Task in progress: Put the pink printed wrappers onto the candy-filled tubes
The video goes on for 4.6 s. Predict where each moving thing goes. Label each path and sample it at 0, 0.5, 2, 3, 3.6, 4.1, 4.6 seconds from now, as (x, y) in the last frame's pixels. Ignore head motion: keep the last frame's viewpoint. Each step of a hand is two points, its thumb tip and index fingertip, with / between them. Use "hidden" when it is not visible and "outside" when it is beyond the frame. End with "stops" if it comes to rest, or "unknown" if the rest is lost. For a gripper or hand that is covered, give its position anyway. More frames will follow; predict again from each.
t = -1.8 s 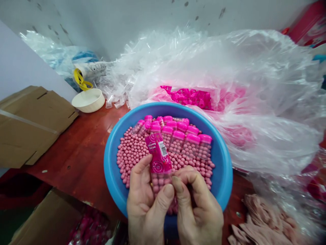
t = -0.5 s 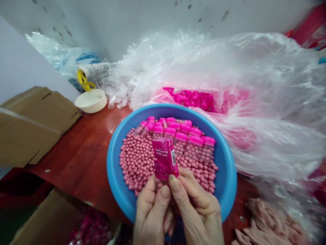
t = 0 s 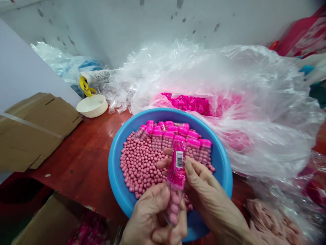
clear candy tube with pink cap: (175, 199) (178, 192) (170, 190) (166, 195) (168, 199) (163, 202) (169, 198)
pink printed wrapper: (178, 165) (184, 163) (163, 168) (153, 175) (152, 186) (151, 190) (158, 176)
left hand: (171, 188)/(179, 210) (170, 185)/(170, 174) (161, 175)/(172, 174) (155, 170)/(156, 165) (145, 179)/(149, 169) (150, 165)/(147, 173) (165, 183)/(166, 185)
right hand: (184, 161)/(170, 152) (171, 172)/(177, 168) (174, 200)/(175, 176) (169, 202)/(168, 177) (164, 201)/(163, 179) (166, 204)/(163, 185) (178, 194)/(172, 188)

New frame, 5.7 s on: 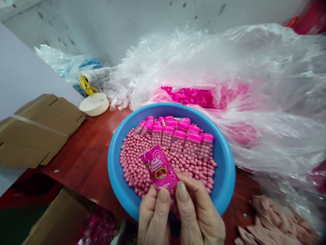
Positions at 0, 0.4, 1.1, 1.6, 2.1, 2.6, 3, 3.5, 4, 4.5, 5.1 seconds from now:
clear candy tube with pink cap: (169, 190) (172, 190) (160, 185) (175, 202) (176, 202) (156, 188) (147, 192) (149, 193) (160, 196) (252, 167) (225, 171)
pink printed wrapper: (160, 169) (166, 169) (156, 162) (182, 178) (196, 164) (189, 168) (178, 177) (181, 182) (205, 183) (190, 190) (188, 192)
left hand: (167, 186)/(167, 186) (169, 192)/(164, 184) (154, 166)/(169, 170) (179, 187)/(183, 203) (185, 188)/(186, 199) (182, 184)/(169, 176) (166, 178)/(161, 182) (169, 180)/(162, 182) (174, 185)/(174, 176) (172, 181)/(171, 175) (171, 183)/(173, 176)
right hand: (179, 187)/(173, 179) (184, 186)/(175, 189) (164, 191)/(159, 179) (184, 165)/(182, 182) (200, 152)/(201, 173) (192, 156)/(194, 175) (180, 164)/(177, 179) (188, 170)/(194, 151) (154, 195)/(156, 187) (275, 151)/(269, 147) (229, 148)/(234, 147)

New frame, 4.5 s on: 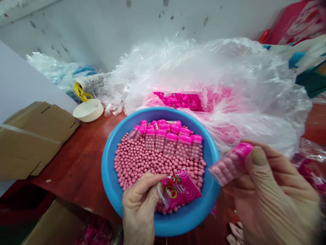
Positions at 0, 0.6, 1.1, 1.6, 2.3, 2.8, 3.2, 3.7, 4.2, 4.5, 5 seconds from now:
clear candy tube with pink cap: (231, 164) (207, 169) (190, 177) (184, 182) (181, 184) (173, 184) (172, 185) (172, 191) (166, 193) (159, 187) (161, 188)
pink printed wrapper: (179, 190) (178, 191) (175, 189) (173, 186) (172, 187) (167, 185) (167, 185) (170, 195) (165, 200) (158, 194) (160, 196)
left hand: (163, 182)/(162, 177) (162, 184)/(163, 178) (158, 184)/(158, 177) (153, 181)/(155, 175) (158, 180)/(170, 177) (164, 179)/(169, 178) (159, 176)/(165, 176) (171, 193)/(181, 182) (170, 188)/(177, 177) (153, 172)/(166, 166) (156, 173)/(161, 161)
right hand: (247, 149)/(244, 145) (209, 148)/(214, 147) (195, 161)/(198, 156) (179, 181)/(192, 164) (183, 180)/(191, 167) (176, 185)/(181, 170) (177, 182)/(179, 171) (174, 188)/(169, 172) (170, 189)/(161, 178) (183, 178)/(179, 168) (175, 183)/(169, 177)

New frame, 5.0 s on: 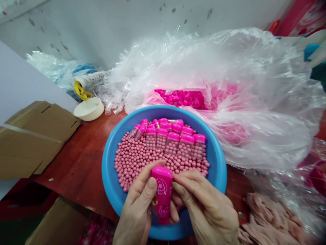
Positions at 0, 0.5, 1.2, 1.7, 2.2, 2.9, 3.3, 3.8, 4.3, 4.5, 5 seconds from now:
clear candy tube with pink cap: (162, 191) (168, 194) (163, 185) (155, 177) (145, 172) (146, 170) (145, 172) (147, 173) (157, 176) (157, 176) (159, 180)
pink printed wrapper: (161, 199) (169, 204) (164, 193) (158, 183) (150, 177) (152, 175) (151, 176) (155, 176) (163, 177) (163, 177) (164, 181)
left hand: (157, 175)/(162, 162) (168, 184)/(169, 169) (157, 175)/(159, 164) (148, 168)/(149, 163) (138, 164)/(143, 159) (140, 164)/(143, 158) (139, 167)/(141, 159) (132, 168)/(132, 160) (142, 173)/(143, 166) (144, 174)/(144, 166) (149, 178)/(150, 171)
right hand: (177, 185)/(170, 179) (182, 183)/(179, 181) (169, 185)/(170, 177) (164, 184)/(163, 178) (172, 186)/(168, 183) (164, 187)/(162, 180) (162, 191)/(163, 182) (166, 179)/(166, 183) (175, 178)/(178, 187) (176, 176)/(180, 186) (172, 177)/(169, 169)

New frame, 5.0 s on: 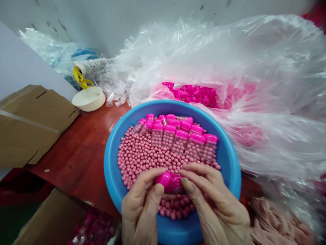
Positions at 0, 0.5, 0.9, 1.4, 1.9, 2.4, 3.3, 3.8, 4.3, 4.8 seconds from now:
clear candy tube with pink cap: (170, 183) (175, 187) (176, 188) (173, 188) (171, 185) (182, 192) (178, 191) (182, 194) (181, 198) (187, 206)
pink printed wrapper: (176, 184) (181, 188) (183, 189) (180, 190) (179, 188) (179, 192) (178, 200) (179, 205) (181, 205) (188, 212)
left hand: (160, 180)/(161, 172) (171, 186)/(176, 179) (172, 187)/(179, 181) (171, 186)/(179, 181) (167, 182)/(167, 174) (177, 197)/(187, 184) (175, 190)/(179, 188) (179, 192)/(183, 187) (169, 187)/(174, 180) (166, 196)/(178, 188)
right hand: (184, 180)/(181, 171) (189, 182)/(189, 189) (190, 181)/(192, 192) (188, 184)/(180, 186) (180, 193)/(176, 182) (185, 197)/(179, 188) (184, 190)/(182, 172) (185, 191)/(180, 176) (184, 190)/(180, 175) (187, 188)/(178, 177)

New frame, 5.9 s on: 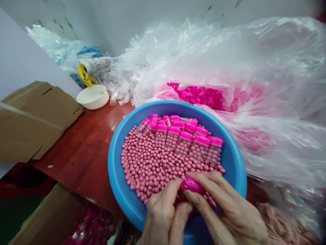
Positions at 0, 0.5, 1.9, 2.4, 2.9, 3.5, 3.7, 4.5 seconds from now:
clear candy tube with pink cap: (192, 191) (200, 202) (188, 204) (196, 206) (185, 197) (185, 203) stops
pink printed wrapper: (190, 195) hidden hidden (193, 215) (183, 205) (182, 211) stops
right hand: (190, 190)/(186, 175) (191, 195)/(189, 189) unknown

